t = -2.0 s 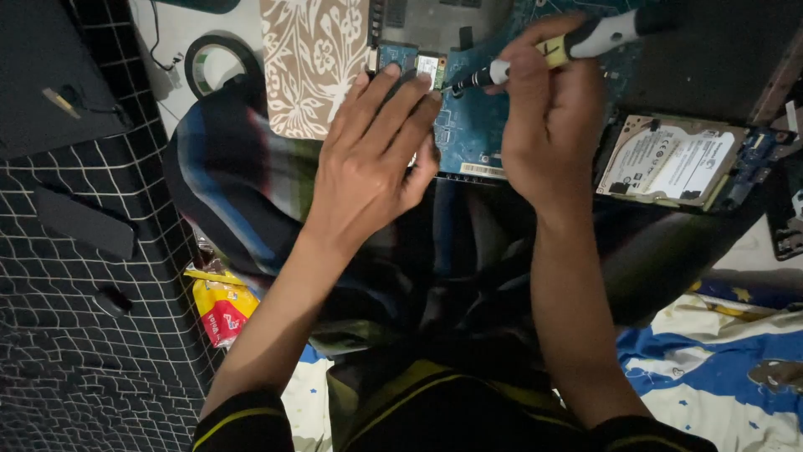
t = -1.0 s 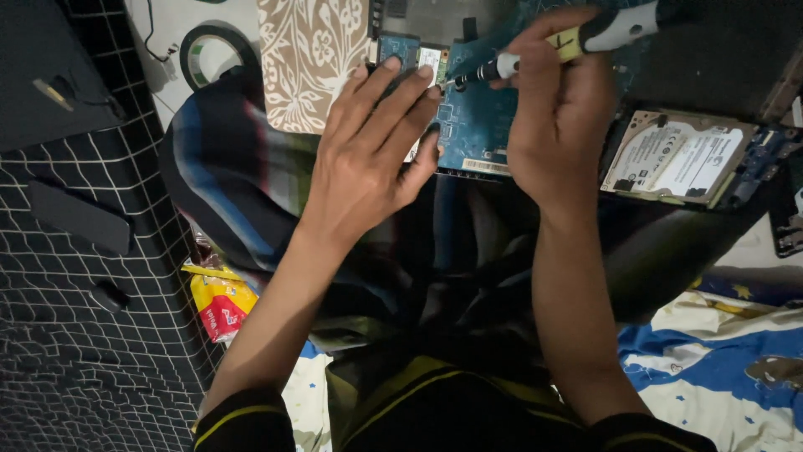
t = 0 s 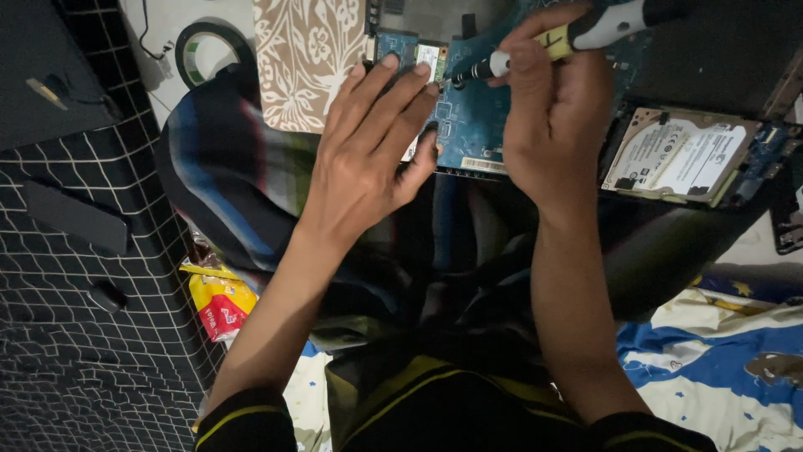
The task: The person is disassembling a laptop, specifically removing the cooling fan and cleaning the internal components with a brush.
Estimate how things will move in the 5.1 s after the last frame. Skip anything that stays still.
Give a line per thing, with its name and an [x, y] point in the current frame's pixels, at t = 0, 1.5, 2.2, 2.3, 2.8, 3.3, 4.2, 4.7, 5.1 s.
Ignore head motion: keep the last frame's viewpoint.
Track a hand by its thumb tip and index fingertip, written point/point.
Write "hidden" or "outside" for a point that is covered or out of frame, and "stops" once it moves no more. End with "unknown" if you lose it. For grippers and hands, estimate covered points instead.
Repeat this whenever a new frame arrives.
black and white screwdriver with yellow label: [556, 43] [598, 47] [475, 29] [466, 25] [443, 4] [448, 0] [456, 34] [459, 25] [451, 17]
right hand: [520, 52]/[511, 42] [573, 45]/[517, 57] [446, 50]/[461, 47] [442, 49]/[463, 46] [453, 29]/[473, 46] [449, 38]/[445, 47] [440, 64]/[461, 52] [437, 58]/[455, 12] [430, 56]/[450, 35]

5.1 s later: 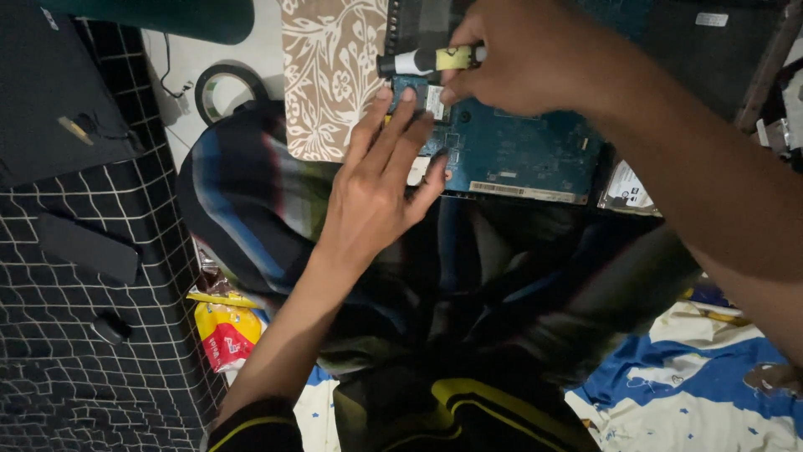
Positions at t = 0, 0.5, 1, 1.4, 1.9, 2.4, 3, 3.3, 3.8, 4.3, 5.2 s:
black and white screwdriver with yellow label: [454, 58] [446, 52] [474, 139] [478, 162] [477, 165] [482, 158] [504, 107] [545, 67] [567, 59] [550, 64] [550, 67]
left hand: [447, 157]/[433, 120] [444, 155]/[441, 114] [443, 157]/[428, 135] [448, 175]/[437, 116] [449, 175]/[437, 112] [438, 170]/[436, 114] [445, 151]/[440, 113] stops
right hand: [437, 91]/[453, 72] [438, 84]/[449, 45] [467, 138]/[436, 107] [480, 118]/[442, 116] [451, 138]/[453, 125] [470, 146]/[445, 128] [475, 114]/[460, 94] [540, 50]/[503, 69] [531, 62]/[516, 75] [512, 67]/[501, 72] [509, 71]/[503, 75]

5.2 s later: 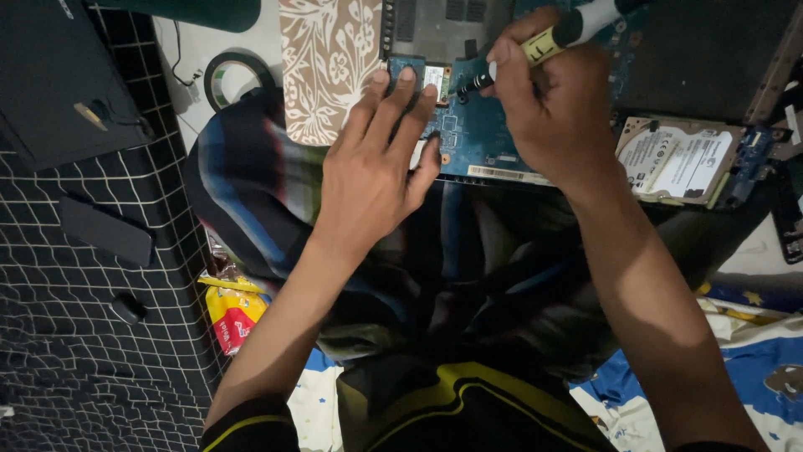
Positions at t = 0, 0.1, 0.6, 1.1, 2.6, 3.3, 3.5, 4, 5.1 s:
black and white screwdriver with yellow label: [541, 48] [539, 49] [538, 49] [535, 48] [536, 49] [537, 48] [538, 49] [534, 50] [460, 86]
left hand: [437, 136]/[433, 93] [437, 136]/[433, 94] [436, 138]/[438, 105] [438, 139]/[442, 107] [433, 146]/[438, 111] [433, 146]/[442, 108] [434, 145]/[444, 108] [432, 144]/[443, 109] [442, 91]/[460, 48]
right hand: [498, 53]/[494, 57] [496, 55]/[492, 59] [497, 53]/[493, 57] [500, 49]/[488, 59] [495, 54]/[489, 56] [495, 52]/[491, 57] [496, 50]/[490, 59] [492, 53]/[487, 65] [415, 100]/[434, 94]

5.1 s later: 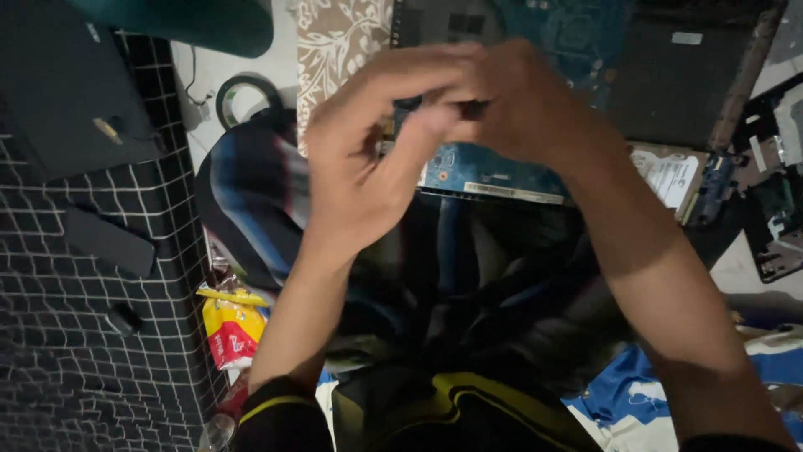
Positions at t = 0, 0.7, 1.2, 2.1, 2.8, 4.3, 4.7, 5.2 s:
black and white screwdriver with yellow label: [462, 109] hidden hidden hidden hidden [450, 101] [444, 110] [446, 115]
left hand: [451, 111]/[465, 78] [440, 69]/[486, 84] [454, 82]/[495, 98] [456, 99]/[491, 124] [455, 90]/[493, 120] [450, 79]/[495, 92] [450, 84]/[495, 97] [448, 96]/[501, 109]
right hand: [420, 121]/[437, 117] [422, 114]/[437, 101] [444, 119]/[440, 103] [435, 119]/[448, 132] [461, 131]/[462, 126] [443, 119]/[429, 87] [424, 129]/[410, 76] [432, 120]/[419, 105]

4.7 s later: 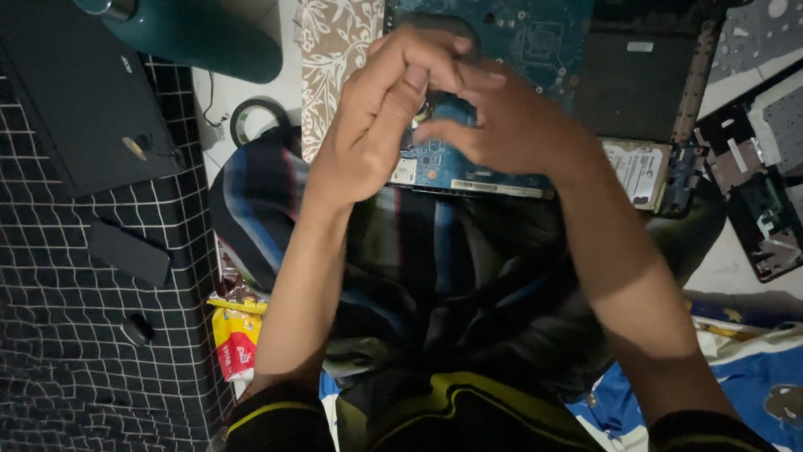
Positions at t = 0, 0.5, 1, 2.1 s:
black and white screwdriver with yellow label: [425, 107] [427, 106] [429, 105] [451, 83]
left hand: [420, 74]/[460, 87] [419, 83]/[466, 97] [431, 92]/[463, 112] [454, 83]/[495, 60]
right hand: [412, 129]/[400, 86] [419, 122]/[408, 110] [426, 121]/[411, 116] [443, 123]/[432, 114]

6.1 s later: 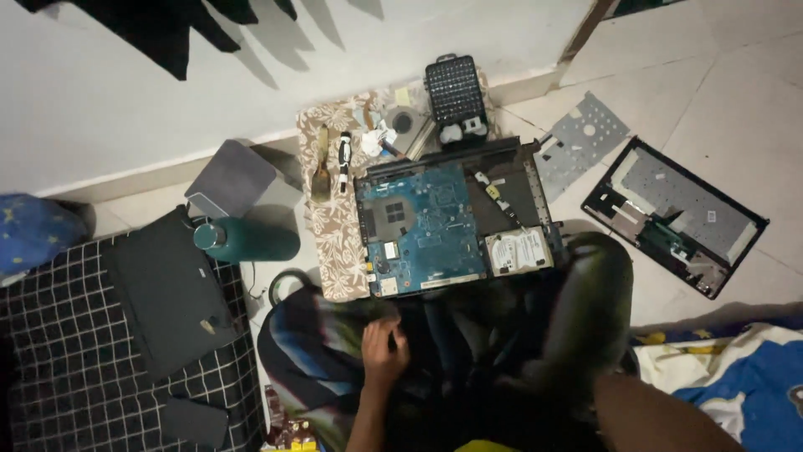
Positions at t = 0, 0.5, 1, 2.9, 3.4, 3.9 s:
left hand: [395, 327]/[399, 320] [368, 262]/[372, 254] [400, 253]/[392, 239] unknown

